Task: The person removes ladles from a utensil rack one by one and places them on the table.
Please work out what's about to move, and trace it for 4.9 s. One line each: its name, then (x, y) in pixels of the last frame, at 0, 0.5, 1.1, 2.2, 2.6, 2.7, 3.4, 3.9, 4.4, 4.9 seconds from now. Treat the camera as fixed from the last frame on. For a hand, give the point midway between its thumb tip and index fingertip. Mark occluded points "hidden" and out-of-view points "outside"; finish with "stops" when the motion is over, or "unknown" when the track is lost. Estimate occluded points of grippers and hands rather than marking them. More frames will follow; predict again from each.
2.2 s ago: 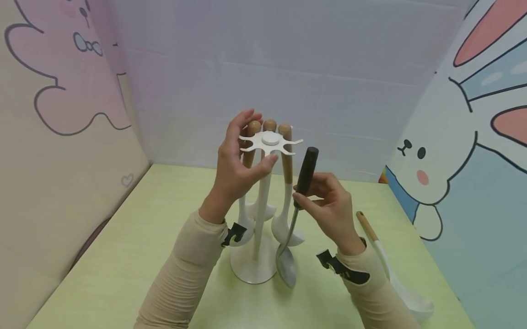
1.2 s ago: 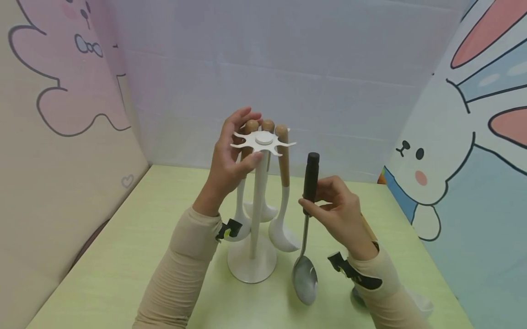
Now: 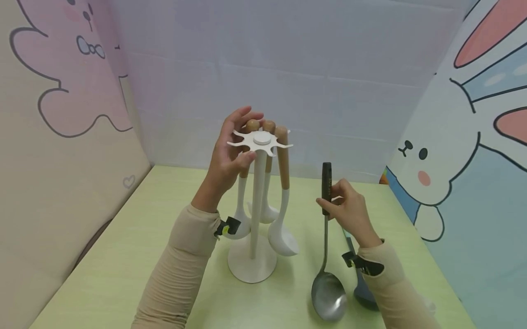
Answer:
steel ladle with black handle: (326, 241) (328, 241) (330, 241) (328, 248) (329, 250) (330, 251) (330, 253) (333, 256) (335, 257) (344, 269)
right hand: (322, 198) (328, 199) (329, 199) (318, 205) (317, 210) (317, 211) (317, 219) (320, 223) (320, 224) (320, 188)

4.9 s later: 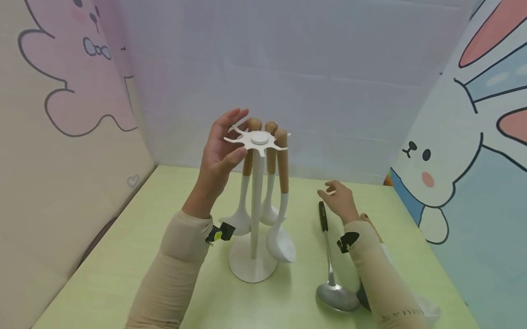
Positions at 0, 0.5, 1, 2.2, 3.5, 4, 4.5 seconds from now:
white ladle with wooden handle: (284, 196) (284, 196) (278, 197) (279, 196) (287, 200) (296, 203) (305, 211)
white rotating utensil rack: (256, 207) (256, 206) (254, 205) (254, 206) (247, 207) (245, 207) (242, 207)
left hand: (242, 128) (253, 135) (253, 133) (249, 134) (237, 136) (231, 135) (228, 132)
right hand: (321, 188) (290, 176) (275, 186) (275, 188) (283, 194) (293, 194) (303, 198)

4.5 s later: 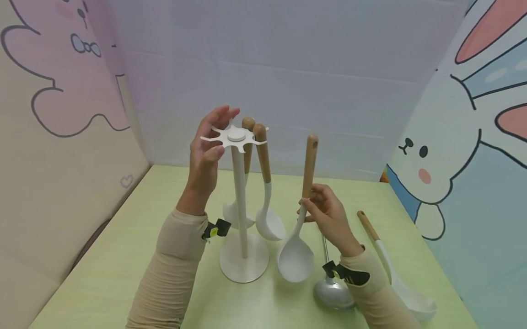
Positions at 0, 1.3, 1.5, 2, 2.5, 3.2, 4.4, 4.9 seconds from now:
white ladle with wooden handle: (304, 209) (296, 236) (295, 238) (293, 239) (292, 241) (291, 246) stops
right hand: (303, 196) (293, 213) (292, 215) (290, 216) (289, 219) (287, 224) (288, 228) (288, 229)

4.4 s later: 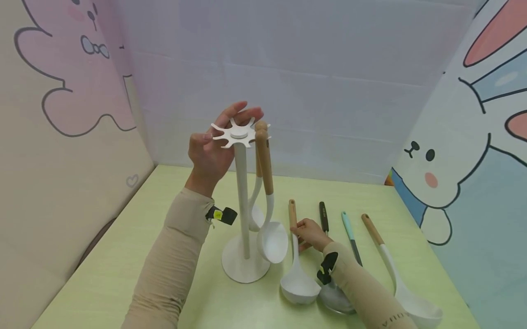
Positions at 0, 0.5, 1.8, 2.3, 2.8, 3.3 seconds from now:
left hand: (232, 119) (233, 119) (242, 118) (234, 114) (218, 146) unknown
right hand: (292, 230) (292, 231) (293, 233) (303, 209) (303, 148) unknown

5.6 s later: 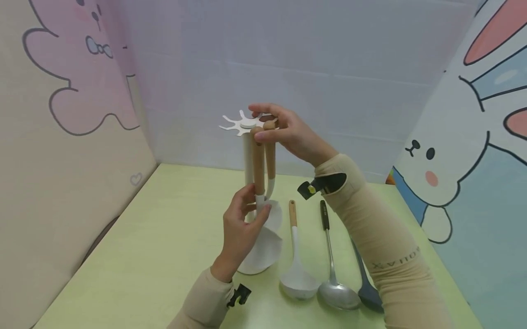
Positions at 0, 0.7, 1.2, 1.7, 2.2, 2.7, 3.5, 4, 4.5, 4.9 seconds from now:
white ladle with wooden handle: (260, 199) (254, 196) (252, 195) (249, 195) (247, 194) (246, 195) (221, 200) (213, 205) (213, 218) (213, 226)
left hand: (262, 196) (257, 193) (256, 193) (253, 192) (251, 192) (249, 191) (225, 195) (215, 196) (216, 204) (217, 209)

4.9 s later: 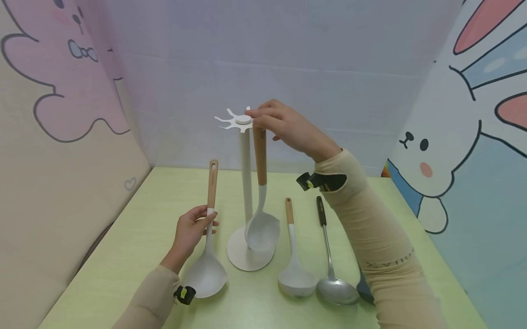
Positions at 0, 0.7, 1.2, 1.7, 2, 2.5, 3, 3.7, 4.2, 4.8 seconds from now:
white ladle with wooden handle: (209, 228) (209, 234) (209, 236) (208, 237) stops
left hand: (213, 211) (213, 216) (213, 218) (214, 221) (214, 223) (213, 225) (212, 226) (210, 216) (213, 177) unknown

